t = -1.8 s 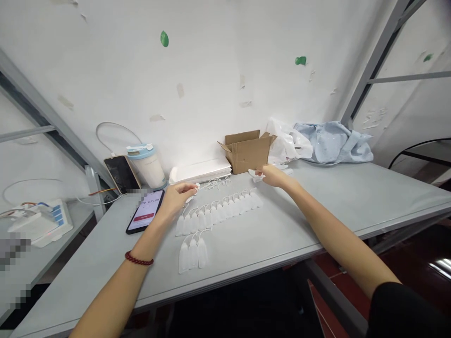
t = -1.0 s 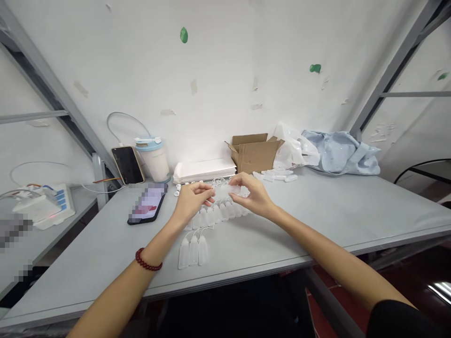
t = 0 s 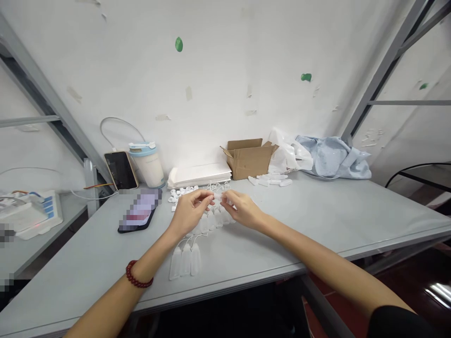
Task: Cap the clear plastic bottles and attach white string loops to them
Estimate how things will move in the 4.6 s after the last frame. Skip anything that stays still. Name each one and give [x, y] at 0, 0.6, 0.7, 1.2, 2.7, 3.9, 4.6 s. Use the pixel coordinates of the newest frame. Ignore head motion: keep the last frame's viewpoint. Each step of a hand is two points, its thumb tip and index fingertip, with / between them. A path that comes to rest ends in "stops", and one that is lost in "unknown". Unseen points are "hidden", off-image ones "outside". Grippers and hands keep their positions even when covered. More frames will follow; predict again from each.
clear plastic bottle: [226, 200] [224, 201] [224, 200] [218, 206] [208, 259] [204, 257] [205, 255]
left hand: [215, 197]/[215, 198] [218, 198]/[218, 199] [217, 197]/[217, 197] [211, 219]/[214, 202] [203, 270]/[212, 247] [200, 268]/[210, 247] [203, 265]/[210, 244]
right hand: [224, 203]/[223, 205] [221, 205]/[214, 195] [221, 206]/[214, 196] [213, 208]/[220, 203] [215, 256]/[222, 258] [207, 261]/[220, 258] [209, 260]/[220, 260]

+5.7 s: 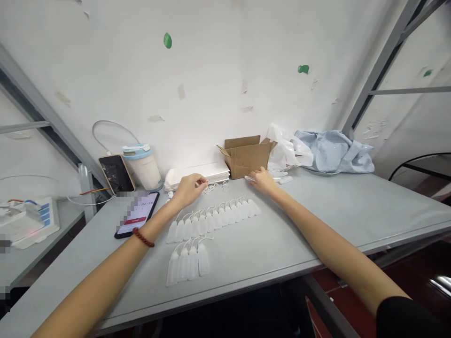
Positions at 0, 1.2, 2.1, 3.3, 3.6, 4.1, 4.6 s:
clear plastic bottle: [251, 179] [220, 204] [216, 202] [213, 258] stops
small cap with white loop: [207, 183] [208, 198] [209, 197] hidden hidden [210, 242] [210, 242]
left hand: [208, 184]/[208, 186] [208, 196]/[211, 201] [205, 203]/[208, 196] [213, 270]/[217, 247] [214, 275]/[219, 247] [205, 196]/[208, 195] unknown
right hand: [252, 181]/[250, 178] [217, 207]/[207, 198] [210, 207]/[216, 198] [218, 205]/[219, 212] [221, 200]/[222, 206] [267, 178]/[258, 177] [267, 180]/[260, 179]

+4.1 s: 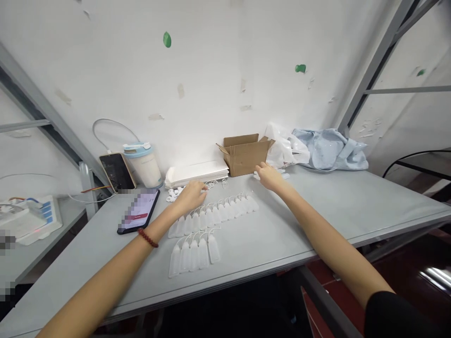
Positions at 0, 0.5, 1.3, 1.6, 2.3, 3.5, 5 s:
clear plastic bottle: hidden [258, 175] [253, 179] [249, 178] [241, 180] [229, 187] [215, 199]
small cap with white loop: hidden hidden [201, 183] [204, 183] [204, 180] [217, 182] [210, 193]
right hand: [265, 175]/[256, 174] [266, 177]/[258, 176] [254, 181]/[251, 179] [249, 181]/[245, 178] [238, 183]/[233, 177] [225, 190]/[221, 186] [212, 198]/[214, 197]

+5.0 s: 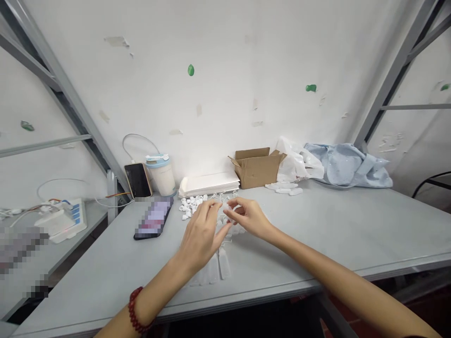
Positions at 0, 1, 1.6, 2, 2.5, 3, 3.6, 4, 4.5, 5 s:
clear plastic bottle: [226, 211] [232, 261] stops
clear plastic bottle: hidden hidden hidden hidden hidden hidden [272, 187] [233, 206] [230, 209] [234, 211]
small cap with white loop: [222, 205] hidden hidden [230, 247] stops
small cap with white loop: hidden hidden hidden hidden [213, 192] [212, 196] [217, 202] [222, 206] [222, 207] [227, 207]
left hand: [226, 221]/[225, 205] [231, 276]/[237, 256] [230, 276]/[236, 256] [212, 206]/[214, 207] [213, 194]/[215, 198] [214, 197]/[212, 200] [218, 202]/[218, 204] [225, 206]/[223, 210] [224, 207]/[219, 214] [229, 208]/[229, 211]
right hand: [224, 211]/[226, 209] [245, 193]/[241, 202] [250, 188]/[249, 198] [267, 183]/[264, 185] [294, 189]/[286, 183] [294, 195]/[287, 191] [276, 195]/[274, 191] [238, 209]/[236, 205] [232, 213]/[226, 204] [229, 216]/[228, 211]

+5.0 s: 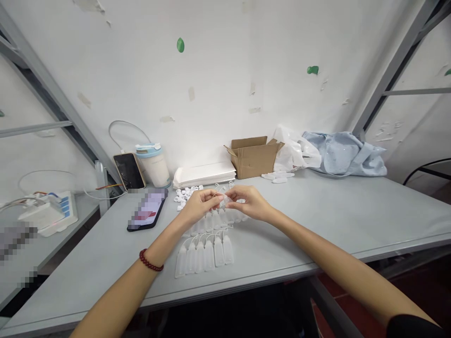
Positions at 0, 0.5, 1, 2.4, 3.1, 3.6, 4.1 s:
clear plastic bottle: [230, 201] [234, 203] [225, 197] [239, 246] stops
small cap with white loop: [223, 197] [225, 199] [219, 194] hidden hidden hidden [233, 235]
left hand: [225, 198]/[225, 201] [229, 200]/[227, 203] [222, 200]/[221, 195] [241, 261]/[247, 238] [240, 263]/[243, 243] [236, 252]/[236, 233] [215, 190]/[217, 191]
right hand: [225, 206]/[224, 201] [223, 205]/[225, 204] [222, 203]/[217, 191] [242, 245]/[252, 246] [242, 250]/[249, 250] [245, 237]/[255, 242] [267, 178]/[263, 181]

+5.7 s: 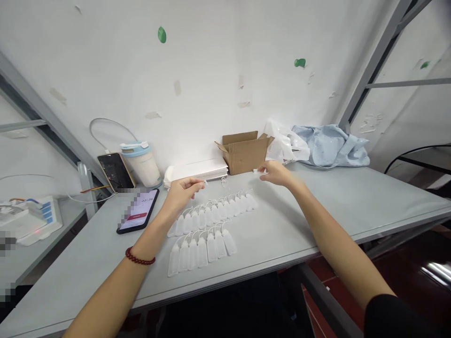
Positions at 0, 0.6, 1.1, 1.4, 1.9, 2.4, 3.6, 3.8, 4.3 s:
clear plastic bottle: [259, 173] [228, 195] [228, 195] [224, 195] [220, 198] [224, 192] [238, 241] stops
small cap with white loop: [204, 184] [219, 191] [219, 192] [217, 191] [215, 192] [218, 183] hidden hidden [232, 230]
left hand: [206, 184]/[205, 184] [221, 192]/[219, 193] [220, 194]/[218, 192] [220, 191]/[217, 193] [220, 192]/[216, 197] [211, 187]/[211, 189] [243, 253]/[243, 236] [241, 239]/[241, 224] [216, 201]/[217, 204]
right hand: [262, 178]/[258, 176] [224, 196]/[220, 195] [223, 196]/[217, 192] [224, 195]/[216, 194] [221, 197]/[216, 197] [220, 185]/[220, 188] [240, 201]/[241, 205] [240, 196]/[241, 201] [244, 180]/[247, 188]

